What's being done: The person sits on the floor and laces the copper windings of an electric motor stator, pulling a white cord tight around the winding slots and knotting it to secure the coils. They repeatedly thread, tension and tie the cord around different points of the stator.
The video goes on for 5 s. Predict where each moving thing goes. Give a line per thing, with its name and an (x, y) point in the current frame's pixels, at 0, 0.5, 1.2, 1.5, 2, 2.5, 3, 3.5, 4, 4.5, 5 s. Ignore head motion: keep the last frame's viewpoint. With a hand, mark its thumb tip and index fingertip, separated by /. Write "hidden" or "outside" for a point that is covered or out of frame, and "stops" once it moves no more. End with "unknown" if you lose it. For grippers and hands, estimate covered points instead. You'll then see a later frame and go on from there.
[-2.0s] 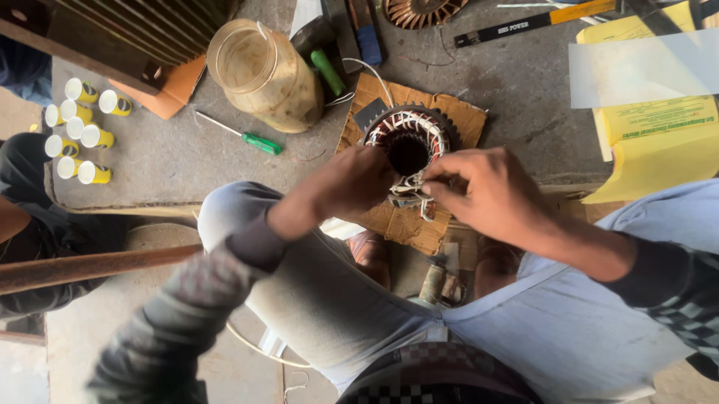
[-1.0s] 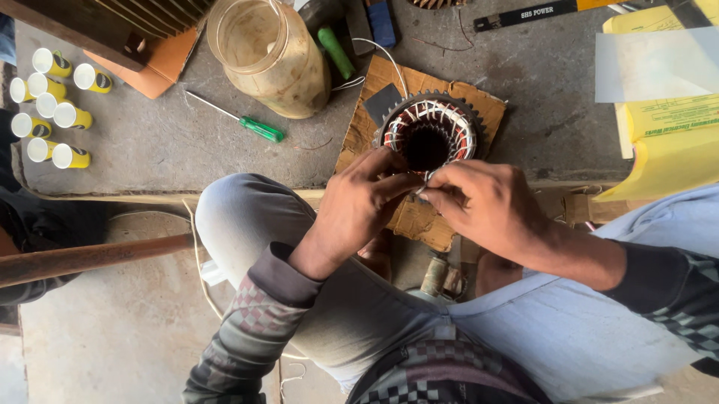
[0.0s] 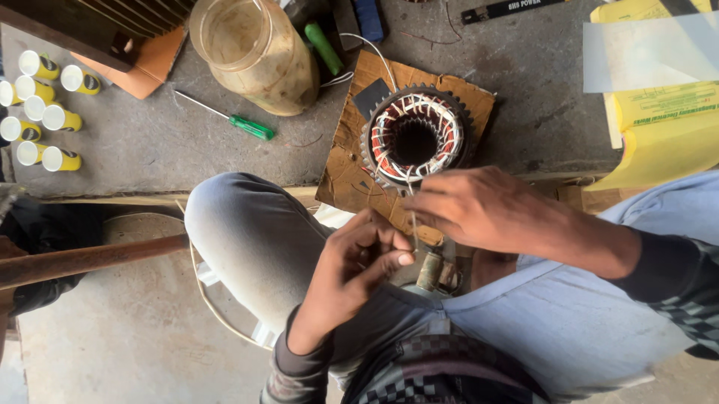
white lacing cord: (413, 219) (410, 212) (409, 215) (409, 213) (408, 217) (411, 233) (416, 215) (411, 216) (414, 243) (428, 227) (419, 217)
left hand: (407, 258)/(401, 253) (394, 182)/(401, 164) (404, 185)/(410, 174) (418, 181)/(409, 164) (419, 186)/(407, 173) (409, 186)/(403, 177) (407, 190)/(397, 185) (415, 191)/(407, 187) (406, 242)/(424, 221) (404, 229)/(404, 221) (418, 242)/(413, 238)
right hand: (421, 221)/(408, 202) (424, 255)/(418, 239) (411, 254)/(411, 244) (413, 254)/(412, 244) (416, 256)/(412, 245) (420, 279)/(417, 264) (432, 258)/(429, 244) (415, 278)/(426, 275) (430, 291)/(409, 282) (453, 285)/(442, 277) (434, 265)/(430, 258)

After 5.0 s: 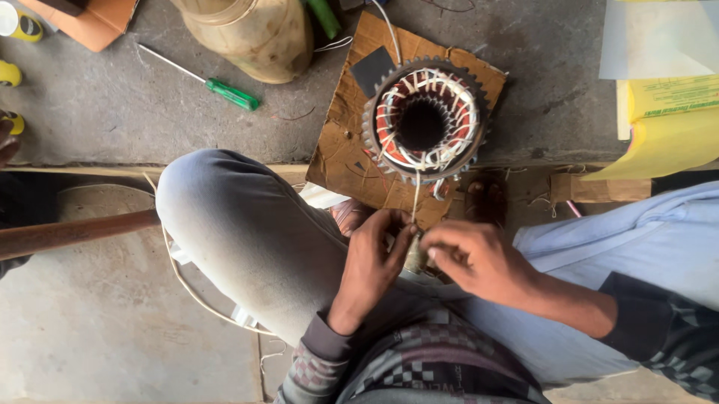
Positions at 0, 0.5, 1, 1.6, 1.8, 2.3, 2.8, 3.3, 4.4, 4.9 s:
white lacing cord: (416, 204) (428, 208) (427, 200) (450, 188) (457, 190) (465, 193) (450, 172) (442, 176) (440, 168) (436, 162)
left hand: (414, 231)/(408, 226) (434, 243)/(426, 234) (429, 221)/(430, 219) (399, 213)/(403, 213) (412, 215)/(415, 214) (451, 211)/(446, 212) (440, 201)/(427, 197) (412, 153)/(405, 148) (416, 164)/(414, 163) (428, 163)/(411, 151)
right hand: (430, 256)/(426, 247) (439, 225)/(435, 224) (440, 229)/(445, 229) (490, 201)/(473, 204) (489, 213)/(479, 218) (497, 219)/(489, 220) (476, 178)/(479, 172) (463, 176)/(469, 170) (459, 175)/(469, 167) (439, 189)/(452, 154)

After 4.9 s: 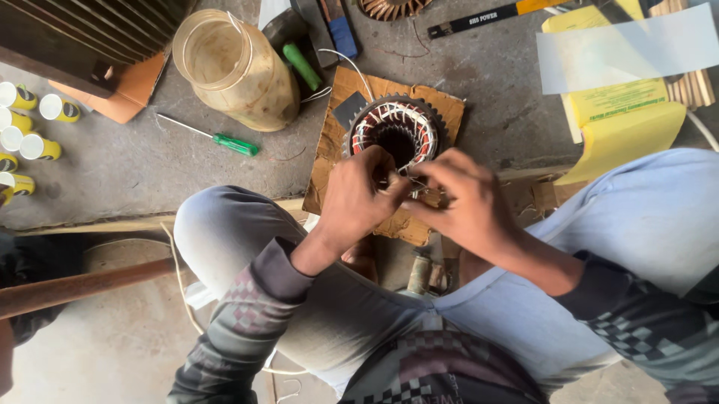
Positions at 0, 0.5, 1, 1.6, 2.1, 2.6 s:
left hand: (402, 181)/(387, 173) (397, 166)/(391, 162) (398, 176)/(400, 150) (391, 161)/(390, 151) (396, 165)/(396, 147) (403, 165)/(404, 136)
right hand: (415, 202)/(420, 171) (410, 181)/(409, 162) (421, 153)/(418, 161) (423, 193)/(424, 182) (420, 197)/(421, 184) (429, 189)/(434, 184)

